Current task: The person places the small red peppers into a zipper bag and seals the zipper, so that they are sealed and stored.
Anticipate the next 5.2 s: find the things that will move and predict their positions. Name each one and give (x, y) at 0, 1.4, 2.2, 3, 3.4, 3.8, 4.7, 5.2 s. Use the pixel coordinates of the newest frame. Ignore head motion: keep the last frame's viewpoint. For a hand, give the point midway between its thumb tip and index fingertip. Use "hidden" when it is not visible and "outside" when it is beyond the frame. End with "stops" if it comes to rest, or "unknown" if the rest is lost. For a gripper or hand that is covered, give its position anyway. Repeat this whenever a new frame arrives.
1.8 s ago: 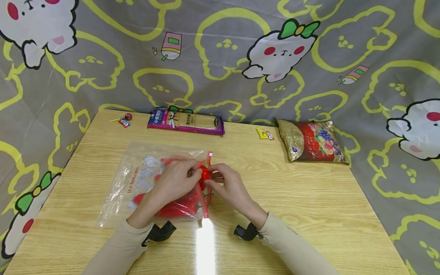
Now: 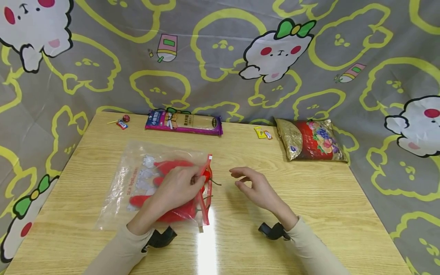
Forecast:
clear Toy Story zipper bag: (158, 188) (204, 197) (221, 183) (207, 183) (206, 181) (208, 184) stops
left hand: (207, 181) (249, 254) (211, 217) (167, 142) (173, 138) (261, 149) (256, 144) (265, 151)
right hand: (239, 175) (261, 175) (285, 163) (274, 151) (273, 147) (275, 150) (277, 151) (272, 153)

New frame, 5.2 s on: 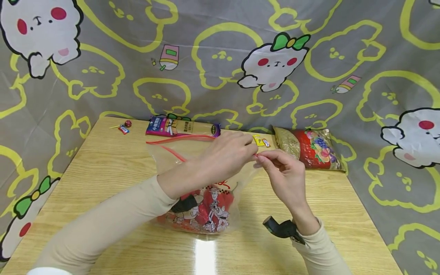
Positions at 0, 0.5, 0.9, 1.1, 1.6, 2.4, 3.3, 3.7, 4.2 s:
left hand: (259, 156) (242, 152) (218, 148) (214, 150) (215, 148) (212, 146) (219, 149) (210, 151) (188, 147)

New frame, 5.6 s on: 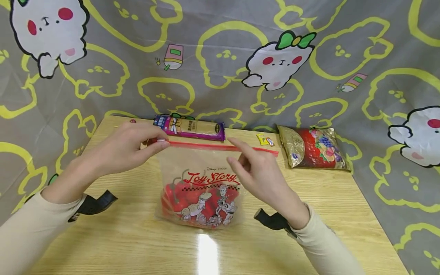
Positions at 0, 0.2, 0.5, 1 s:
clear Toy Story zipper bag: (206, 185) (206, 191) (209, 198) (208, 172)
left hand: (174, 147) (177, 158) (179, 154) (201, 172)
right hand: (235, 150) (224, 161) (229, 168) (237, 156)

